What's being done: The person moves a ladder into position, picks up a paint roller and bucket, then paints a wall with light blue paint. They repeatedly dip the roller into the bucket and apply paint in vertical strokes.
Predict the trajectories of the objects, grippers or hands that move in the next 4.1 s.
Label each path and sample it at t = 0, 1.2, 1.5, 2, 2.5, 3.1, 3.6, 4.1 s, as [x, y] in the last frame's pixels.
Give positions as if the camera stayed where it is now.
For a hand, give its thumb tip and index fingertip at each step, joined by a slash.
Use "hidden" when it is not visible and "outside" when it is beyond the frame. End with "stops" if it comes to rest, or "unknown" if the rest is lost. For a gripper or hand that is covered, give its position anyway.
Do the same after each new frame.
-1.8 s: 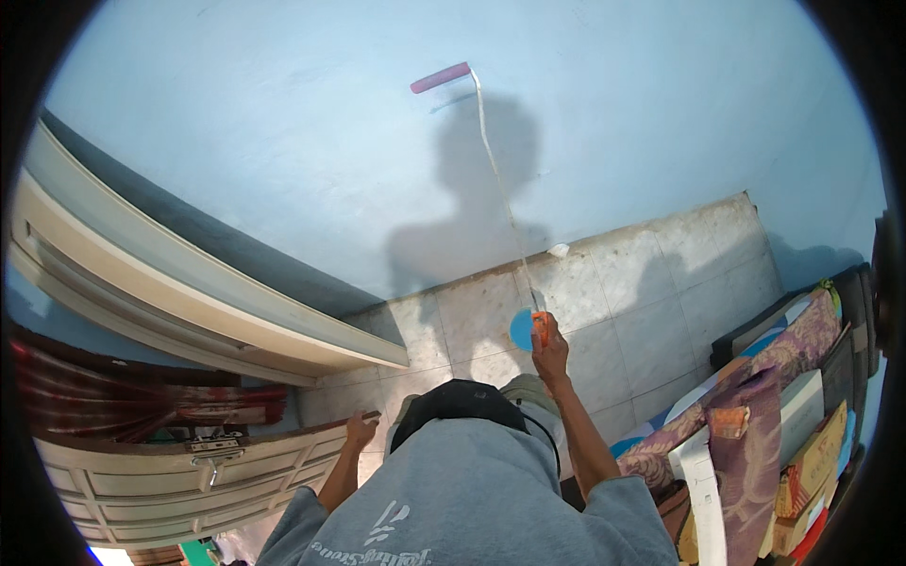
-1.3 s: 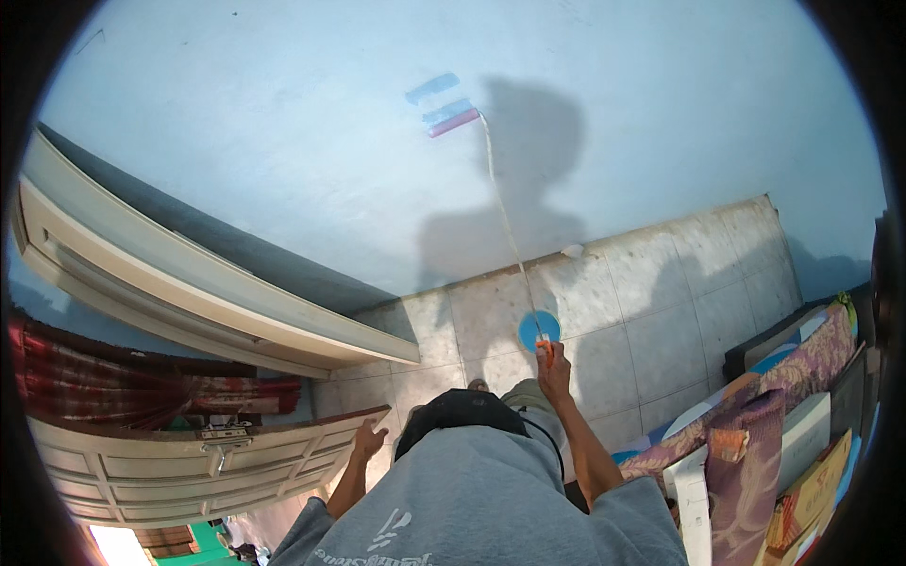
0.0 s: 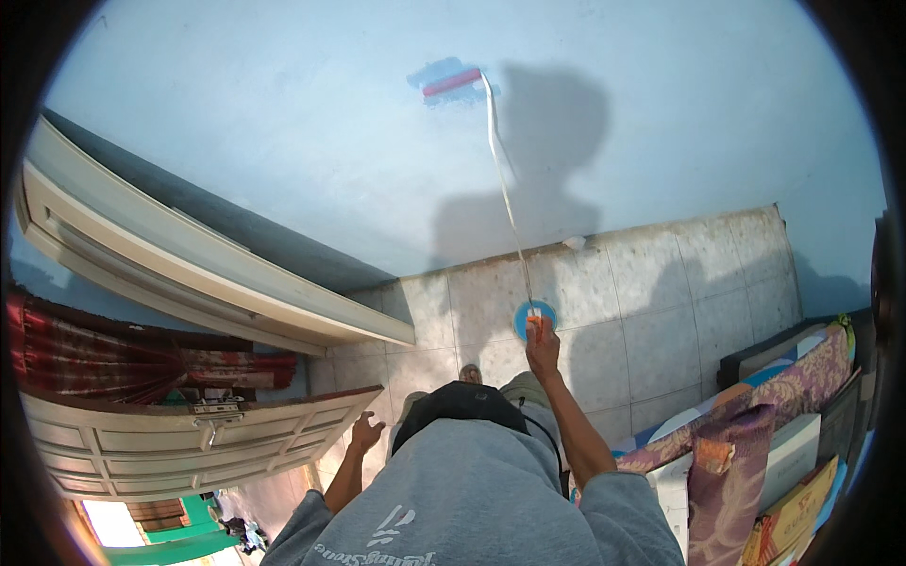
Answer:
long-handled pink paint roller: [507, 201] [524, 233] [514, 192] [516, 207] [535, 233] [545, 213] [543, 215] [536, 219]
right hand: [528, 324]/[535, 318] [540, 347]/[546, 343] [534, 317]/[540, 313] [536, 327]/[541, 324] [553, 347]/[557, 344] [561, 331]/[564, 329] stops

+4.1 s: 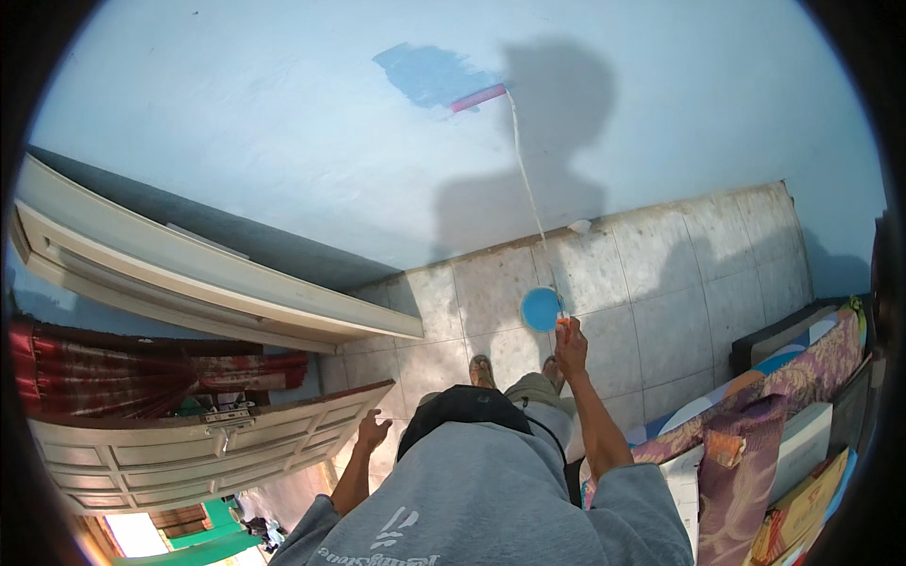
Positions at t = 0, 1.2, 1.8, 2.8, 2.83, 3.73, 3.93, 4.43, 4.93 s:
long-handled pink paint roller: [534, 208] [502, 207] [514, 197] [513, 225] [512, 225] [474, 216] [454, 197] [506, 230] [493, 217]
right hand: [559, 324]/[563, 320] [535, 330]/[541, 325] [540, 321]/[545, 317] [538, 343]/[545, 337] [538, 343]/[546, 338] [507, 335]/[513, 331] [493, 320]/[501, 315] [530, 344]/[535, 342] [524, 333]/[529, 328]

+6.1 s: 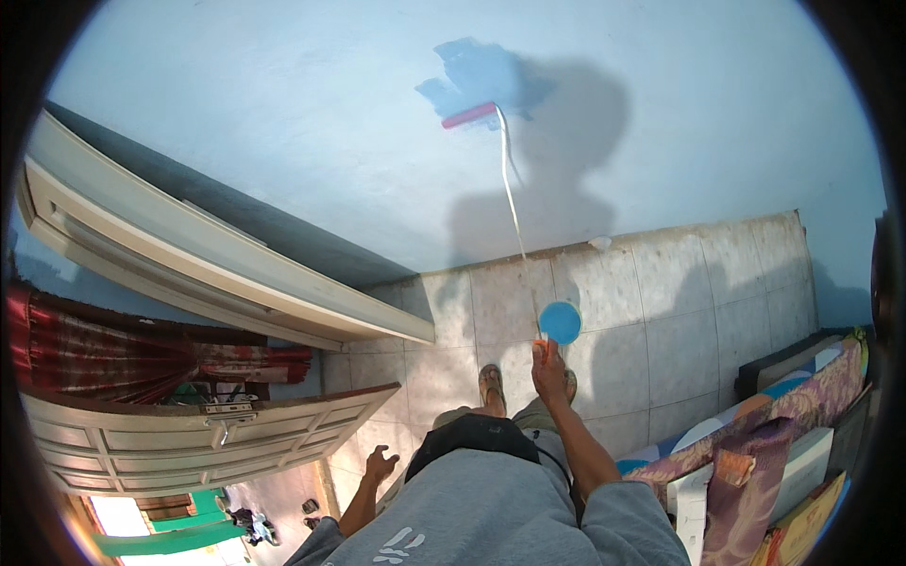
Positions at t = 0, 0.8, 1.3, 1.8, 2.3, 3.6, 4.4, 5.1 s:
long-handled pink paint roller: [515, 224] [538, 215] [518, 187] [521, 214] [540, 245] [572, 357] stops
right hand: [538, 345]/[543, 342] [554, 341]/[557, 339] [543, 327]/[552, 320] [541, 344]/[547, 338] [555, 368]/[561, 364] [578, 410]/[587, 405] [576, 396]/[582, 395] [571, 403]/[579, 402]

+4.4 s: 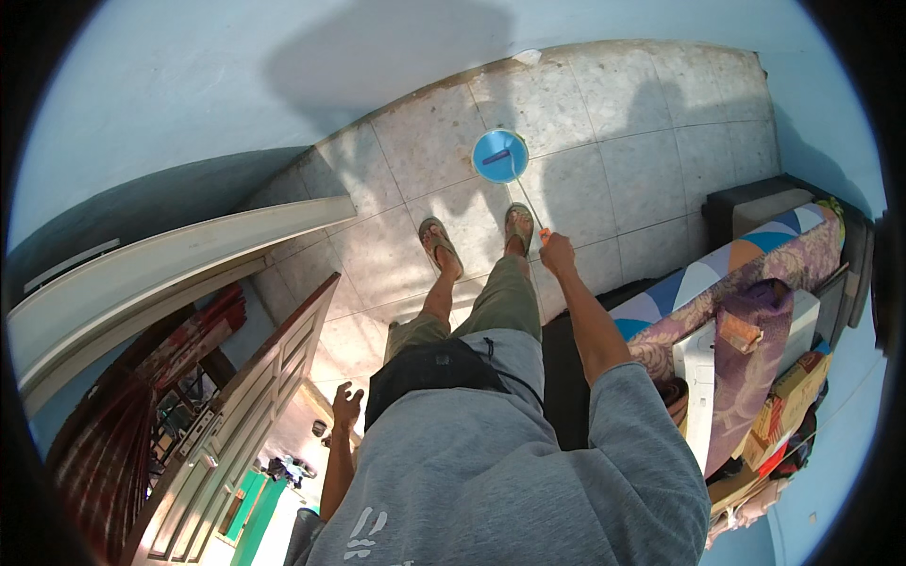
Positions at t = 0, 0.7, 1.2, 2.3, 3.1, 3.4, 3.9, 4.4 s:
long-handled pink paint roller: [527, 197] [528, 194] [533, 200] [637, 137] outside outside [671, 4] hidden
left hand: [360, 392]/[349, 384] [373, 383]/[361, 374] [404, 379]/[390, 371] [401, 311]/[383, 298] [478, 328]/[455, 322] [476, 334]/[452, 329] [462, 326]/[440, 320] [465, 313]/[441, 308]
right hand: [545, 246]/[551, 242] [542, 256]/[551, 252] [551, 256]/[556, 253] [636, 310]/[650, 302] [704, 145]/[702, 135] [700, 125]/[696, 116] [694, 180]/[696, 170] [754, 101]/[749, 93]

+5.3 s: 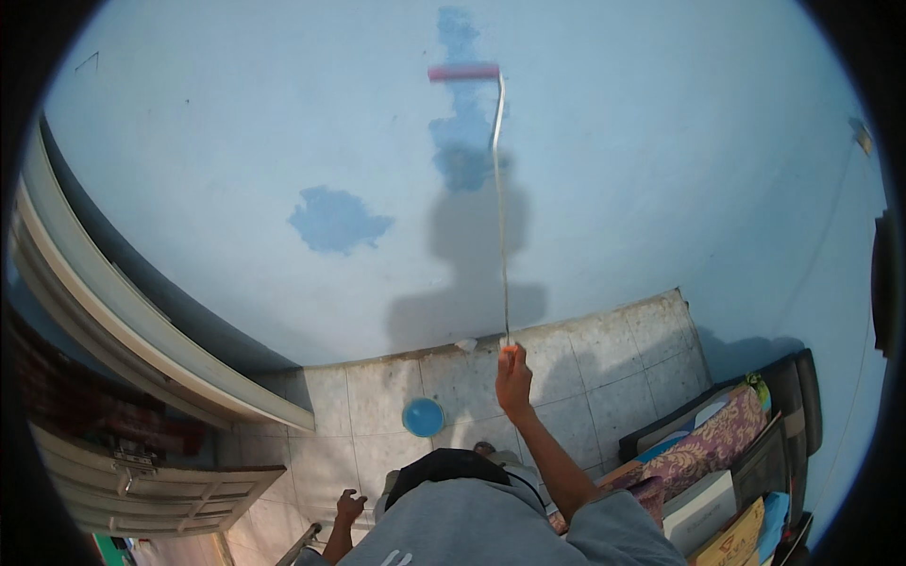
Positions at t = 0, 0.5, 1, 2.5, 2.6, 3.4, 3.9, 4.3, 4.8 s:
long-handled pink paint roller: [501, 212] [494, 290] [500, 264] [511, 271] [515, 271] [533, 233] [520, 230] [518, 192] [508, 185]
left hand: [367, 499]/[354, 493] [355, 510]/[341, 503] [356, 514]/[343, 508] [368, 513]/[354, 506] [366, 514]/[352, 507] [373, 510]/[358, 504] [376, 522]/[363, 516] [375, 514]/[361, 509] [370, 510]/[356, 503]
right hand: [501, 356]/[509, 347] [508, 407]/[513, 401] [508, 389]/[512, 383] [518, 401]/[524, 394] [521, 401]/[527, 394] [538, 365]/[544, 356] [526, 365]/[534, 355] [523, 339]/[529, 331] [512, 338]/[519, 331]

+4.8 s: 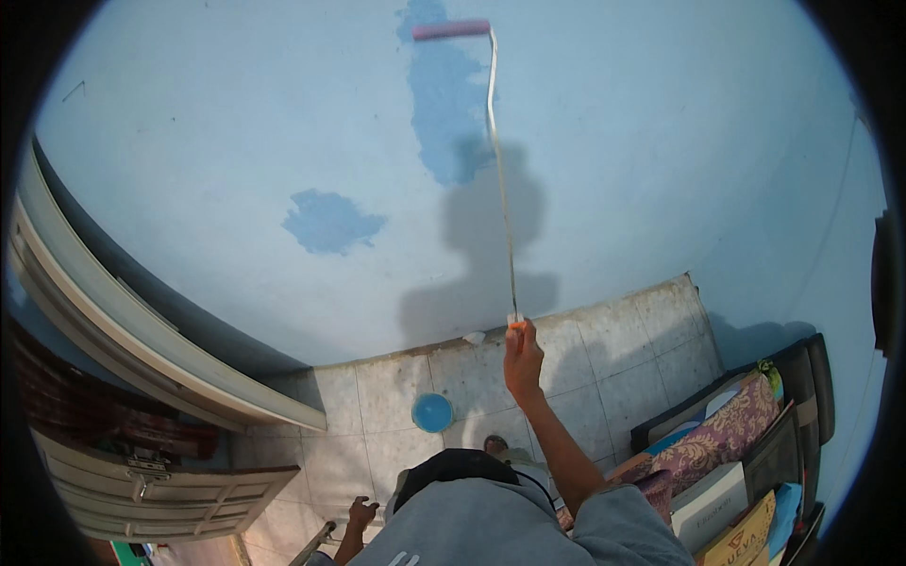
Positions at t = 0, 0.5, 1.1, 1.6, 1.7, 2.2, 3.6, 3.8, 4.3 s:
long-handled pink paint roller: [501, 177] [511, 293] [530, 233] [520, 202] [519, 228] [510, 321] [486, 311] [481, 304] [463, 301]
left hand: [380, 506]/[366, 500] [372, 510]/[360, 503] [375, 513]/[362, 506] [386, 511]/[372, 505] [386, 510]/[372, 504] [373, 528]/[358, 519] [375, 547]/[359, 541] stops
right hand: [512, 333]/[519, 325] [526, 412]/[534, 402] [539, 365]/[547, 353] [530, 344]/[535, 336] [529, 359]/[534, 351] [526, 423]/[530, 419] [513, 414]/[519, 408] [506, 408]/[513, 401] [488, 403]/[494, 398]

